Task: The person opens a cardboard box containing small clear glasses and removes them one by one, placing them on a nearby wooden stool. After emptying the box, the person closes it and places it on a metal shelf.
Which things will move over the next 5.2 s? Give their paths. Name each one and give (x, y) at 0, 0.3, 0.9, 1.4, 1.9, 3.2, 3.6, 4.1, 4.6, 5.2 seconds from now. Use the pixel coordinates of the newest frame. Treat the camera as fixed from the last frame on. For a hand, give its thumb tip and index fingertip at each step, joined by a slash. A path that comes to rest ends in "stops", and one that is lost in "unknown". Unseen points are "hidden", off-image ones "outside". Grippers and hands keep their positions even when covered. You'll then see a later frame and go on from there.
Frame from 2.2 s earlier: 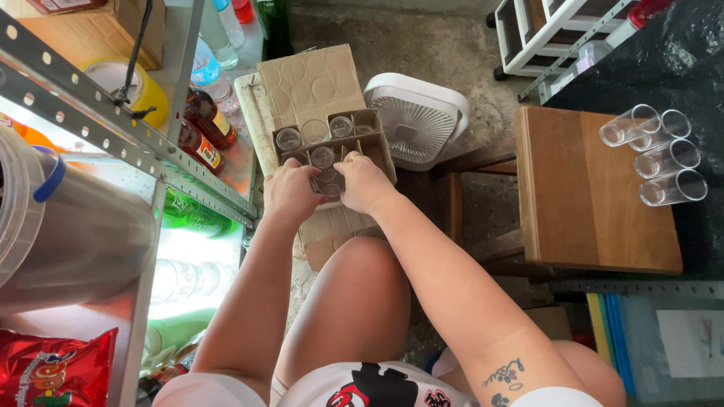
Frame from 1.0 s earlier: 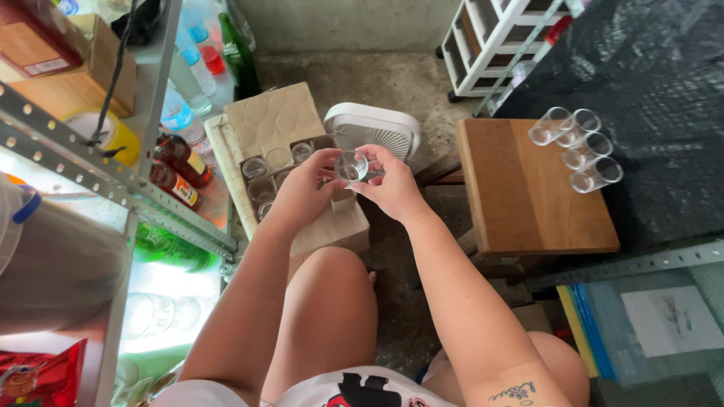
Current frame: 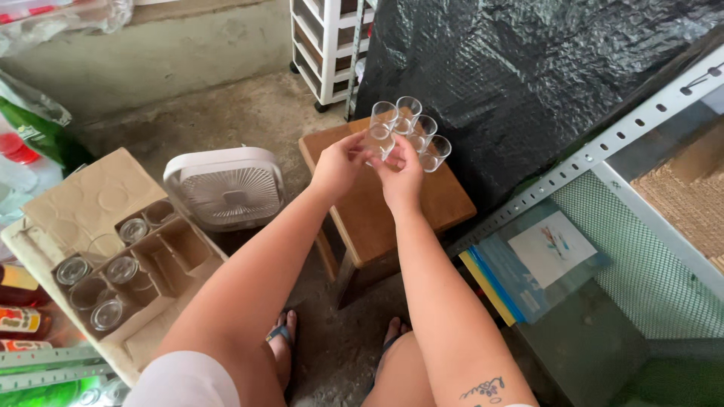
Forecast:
small clear glass: (378, 141) (396, 133) stops
small clear glass: (124, 271) (124, 271) (124, 271) (124, 271) (124, 271) (124, 271) (133, 266) (138, 265) (126, 263) (181, 199)
left hand: (369, 154)/(365, 134) (388, 143)/(378, 136) (394, 141)/(385, 137) (399, 140)/(387, 134) (388, 145)/(378, 139) (108, 288)/(95, 278) (105, 280)/(105, 272) (111, 276)/(109, 267) (85, 272)/(94, 261) (125, 201)/(172, 230)
right hand: (370, 158)/(393, 135) (385, 144)/(409, 133) (387, 151)/(411, 137) (387, 156)/(412, 136) (389, 155)/(403, 146) (160, 277)/(155, 267) (124, 291)/(118, 260) (134, 283)/(131, 256) (103, 288)/(106, 253) (153, 227)/(173, 188)

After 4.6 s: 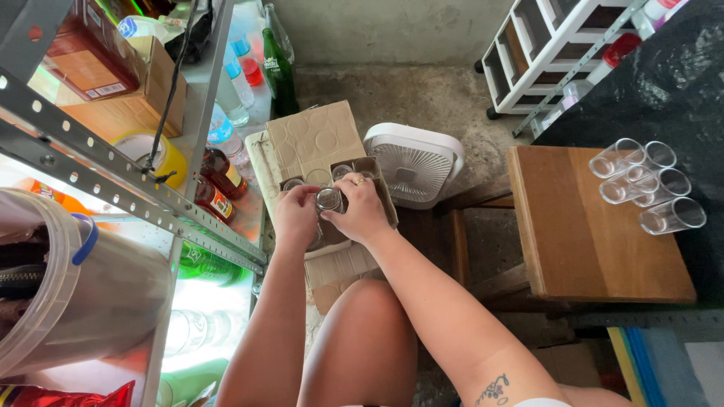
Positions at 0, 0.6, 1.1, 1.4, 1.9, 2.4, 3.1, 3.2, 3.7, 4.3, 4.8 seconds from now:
small clear glass: (329, 200) (421, 170) (533, 175) (590, 195) (651, 213) (644, 208) (639, 207) (639, 207) (627, 209) stops
left hand: (311, 197)/(318, 191) (411, 160)/(412, 195) (566, 183)/(526, 186) (629, 223)/(580, 189) (669, 241)/(656, 205) (667, 234)/(653, 203) (657, 232)/(646, 201) (656, 232)/(645, 201) (651, 233)/(628, 208) (543, 244)/(540, 235) (364, 218)/(365, 207)
right hand: (324, 216)/(335, 190) (412, 188)/(439, 161) (529, 203)/(573, 181) (584, 224)/(622, 211) (644, 233)/(673, 226) (637, 226)/(660, 218) (631, 225)/(652, 217) (631, 226)/(653, 218) (636, 231)/(667, 225) (535, 246)/(543, 242) (382, 222)/(383, 219)

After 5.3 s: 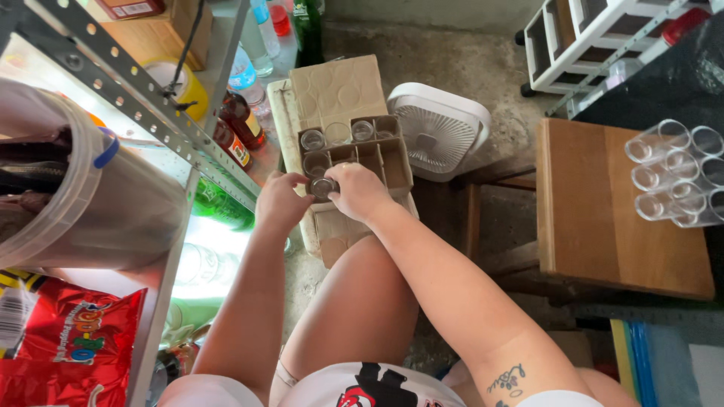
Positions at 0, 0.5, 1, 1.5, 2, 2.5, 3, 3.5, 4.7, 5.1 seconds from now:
small clear glass: (322, 189) (314, 188) (322, 184) (369, 152) (514, 133) (599, 155) (608, 147) (625, 139) (634, 140) (634, 140)
left hand: (311, 198)/(308, 182) (316, 199)/(315, 185) (315, 195)/(314, 177) (360, 164)/(338, 145) (518, 143)/(501, 134) (604, 171)/(580, 133) (612, 165)/(609, 130) (622, 155)/(623, 124) (573, 163)/(561, 152) (444, 194)/(441, 184)
right hand: (331, 197)/(328, 180) (322, 194)/(321, 183) (316, 196)/(319, 167) (360, 167)/(372, 133) (510, 161)/(556, 134) (585, 178)/(622, 165) (597, 163)/(625, 151) (606, 158)/(638, 150) (548, 167)/(579, 148) (439, 194)/(442, 173)

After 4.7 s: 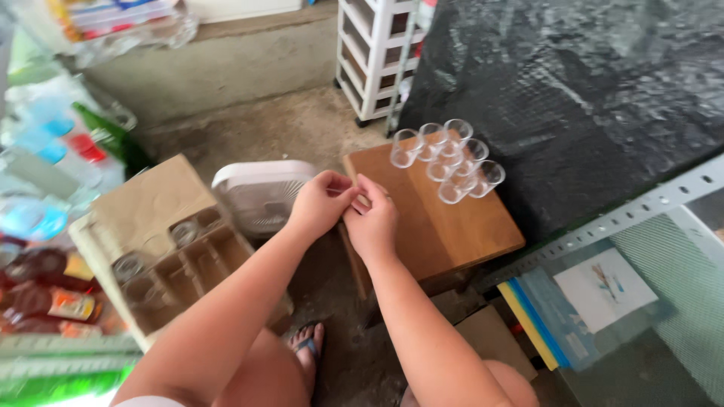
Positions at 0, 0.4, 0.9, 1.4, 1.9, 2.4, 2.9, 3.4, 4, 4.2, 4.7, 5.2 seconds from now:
small clear glass: (141, 289) (141, 289) (141, 289) (147, 296) (153, 292) (133, 289) (218, 261) (337, 218) (414, 184) (423, 172) (431, 162) (432, 161)
left hand: (358, 192)/(350, 185) (259, 270)/(258, 259) (183, 299)/(180, 290) (135, 321)/(113, 300) (143, 313)/(127, 294) (118, 318)/(100, 293) (201, 296)/(189, 262) (326, 241)/(321, 205) (408, 193)/(402, 174) (416, 183)/(410, 165) (426, 173)/(418, 155) (427, 171)/(417, 158)
right hand: (344, 202)/(359, 176) (260, 269)/(253, 248) (185, 301)/(167, 290) (151, 312)/(138, 281) (159, 309)/(151, 280) (125, 317)/(129, 280) (216, 287)/(227, 246) (328, 242)/(353, 211) (400, 192)/(427, 178) (412, 186)/(435, 169) (422, 187)/(446, 167) (421, 184)/(446, 168)

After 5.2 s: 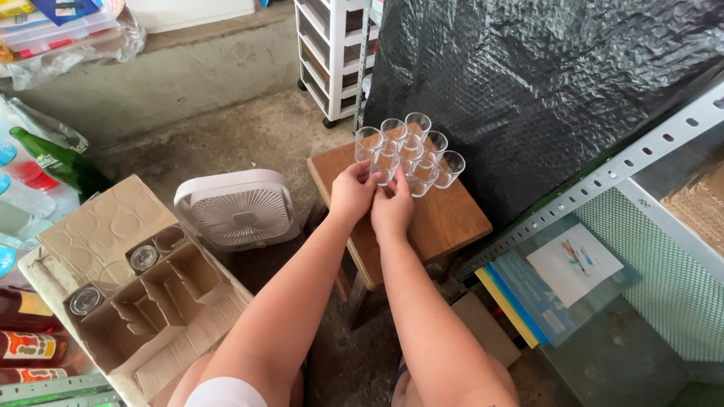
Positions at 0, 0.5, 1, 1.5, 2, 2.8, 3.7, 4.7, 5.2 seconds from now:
small clear glass: (170, 239) (170, 239) (170, 239) (170, 239) (165, 247) (166, 244) (226, 229) (393, 186) (395, 182)
left hand: (380, 175)/(370, 162) (348, 198)/(340, 187) (215, 289)/(212, 271) (100, 315)/(95, 308) (143, 266)/(136, 254) (158, 265)/(142, 247) (217, 262)/(198, 224) (391, 206)/(374, 188) (394, 202)/(378, 185)
right hand: (376, 188)/(400, 169) (362, 203)/(368, 191) (259, 254)/(257, 248) (182, 275)/(178, 267) (170, 252)/(162, 237) (163, 258)/(165, 234) (221, 253)/(233, 215) (386, 203)/(404, 189) (390, 203)/(408, 187)

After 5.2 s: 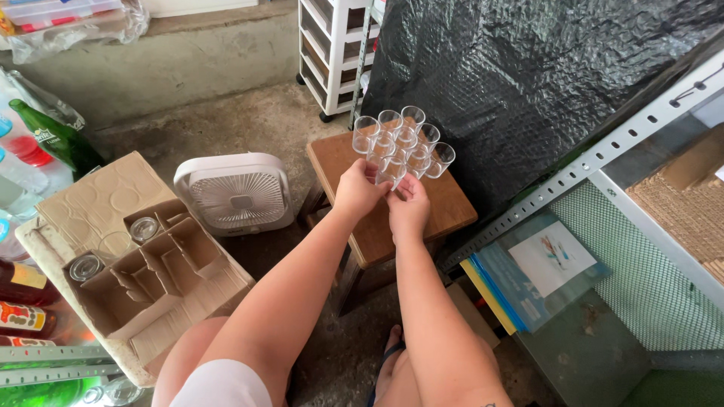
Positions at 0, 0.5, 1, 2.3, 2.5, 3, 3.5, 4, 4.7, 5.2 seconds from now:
small clear glass: (391, 168) (393, 168) (392, 184) stops
small clear glass: (144, 230) (144, 230) (144, 230) (144, 230) (141, 241) (143, 239) (143, 235) (140, 212) (327, 193) (429, 195)
left hand: (390, 186)/(376, 171) (391, 185)/(377, 173) (339, 207)/(332, 202) (105, 249)/(107, 246) (111, 239)/(111, 237) (122, 245)/(124, 237) (118, 247)/(116, 233) (92, 213)/(133, 241) (335, 216)/(310, 191) (438, 221)/(417, 196)
right hand: (386, 187)/(403, 173) (387, 188)/(405, 176) (364, 197)/(374, 189) (148, 248)/(138, 241) (131, 246)/(120, 235) (133, 249)/(140, 234) (123, 249)/(116, 221) (117, 231)/(104, 195) (322, 222)/(344, 196) (428, 220)/(448, 199)

